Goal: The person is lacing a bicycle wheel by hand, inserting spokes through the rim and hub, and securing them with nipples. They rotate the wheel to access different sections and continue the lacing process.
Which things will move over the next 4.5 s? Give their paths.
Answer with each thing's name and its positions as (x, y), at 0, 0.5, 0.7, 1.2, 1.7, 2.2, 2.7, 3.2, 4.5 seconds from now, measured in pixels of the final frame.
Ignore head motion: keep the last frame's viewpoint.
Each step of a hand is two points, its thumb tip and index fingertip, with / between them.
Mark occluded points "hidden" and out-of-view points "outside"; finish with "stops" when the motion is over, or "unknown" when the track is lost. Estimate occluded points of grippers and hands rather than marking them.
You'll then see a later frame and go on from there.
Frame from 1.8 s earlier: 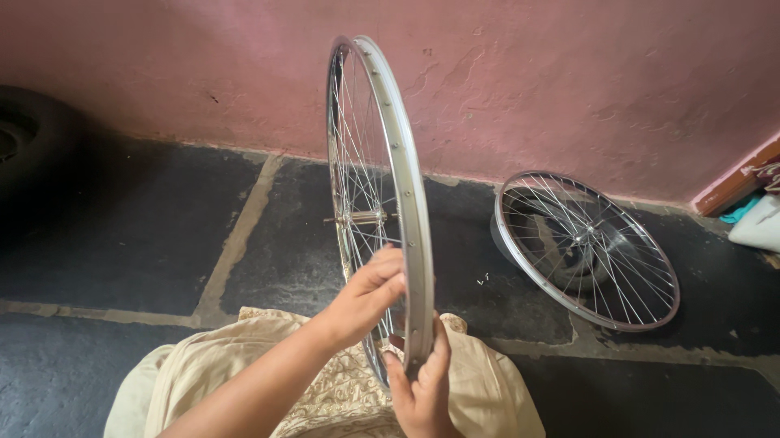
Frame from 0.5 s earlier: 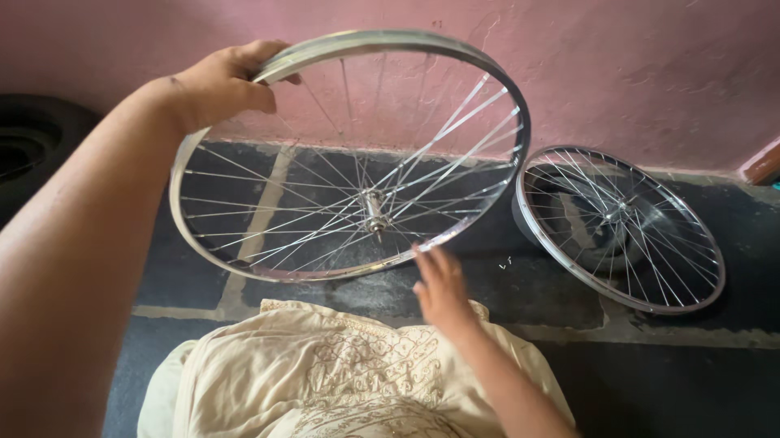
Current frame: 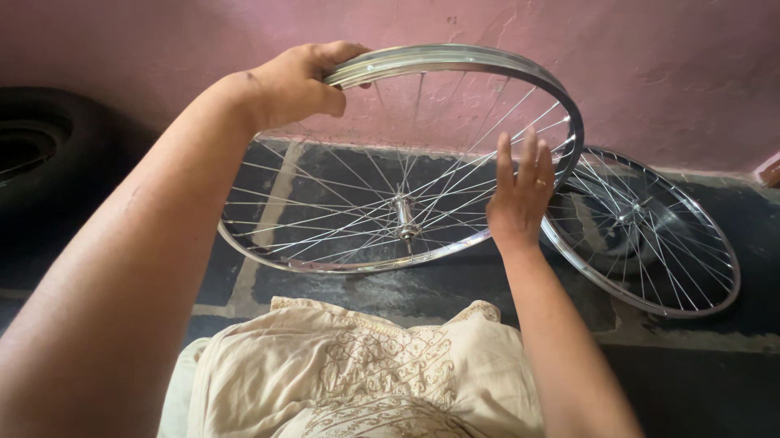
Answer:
silver spoked bicycle wheel: (400, 173) (401, 168) (392, 168) (384, 172) (382, 169) (373, 169) (376, 170) (382, 187) (417, 200)
left hand: (339, 111)/(373, 60) (350, 105)/(383, 55) (342, 102)/(372, 55) (345, 105)/(366, 55) (342, 98)/(356, 54) (340, 89)/(349, 45) (351, 88)/(356, 49) (412, 109)/(387, 62) (430, 301)/(434, 289)
right hand: (515, 174)/(501, 116) (425, 235)/(450, 184) (383, 279)/(390, 225) (448, 162)/(491, 101) (402, 225)/(393, 173) (429, 258)/(418, 236) (400, 284)/(373, 258) (363, 314)/(368, 271) (463, 324)/(438, 343)

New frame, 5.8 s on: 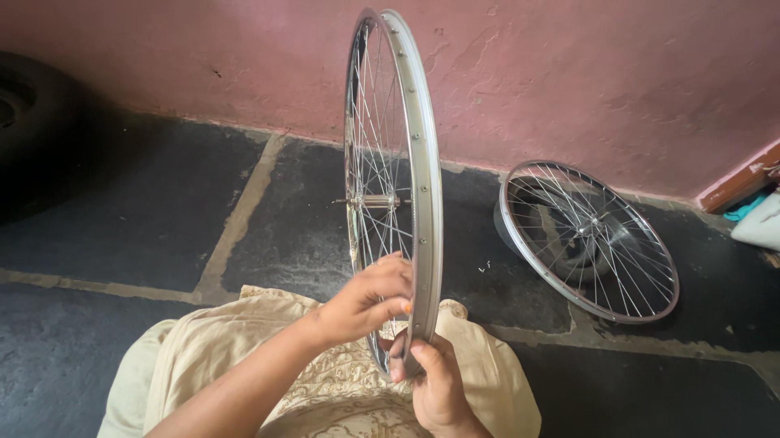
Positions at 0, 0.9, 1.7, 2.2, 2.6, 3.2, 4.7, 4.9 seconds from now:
left hand: (412, 308)/(419, 299) (404, 265)/(402, 242) (418, 251)/(425, 242) (402, 219)/(409, 209) (419, 196)/(433, 198) (414, 199)/(427, 199) (421, 245)/(426, 252) (419, 244)/(428, 250)
right hand: (420, 344)/(398, 350) (414, 343)/(392, 354) (416, 341)/(394, 355) (415, 341)/(394, 356) (415, 344)/(393, 357) (412, 346)/(391, 344) (397, 347)/(418, 311) (397, 347)/(419, 311)

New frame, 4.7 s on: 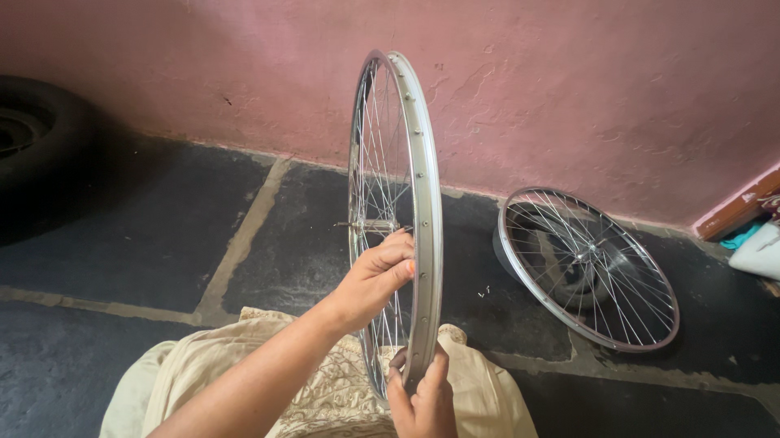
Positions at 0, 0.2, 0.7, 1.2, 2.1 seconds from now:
silver spoked bicycle wheel: (392, 225) (392, 225) (392, 226) (391, 226) (316, 218)
left hand: (421, 269)/(425, 276) (418, 268)/(427, 274) (412, 276)/(422, 273) (410, 280)/(417, 282) (313, 226)/(274, 147)
right hand: (396, 373)/(417, 335) (396, 373)/(418, 336) (393, 374)/(414, 338) (390, 374)/(410, 344) (353, 365)/(351, 330)

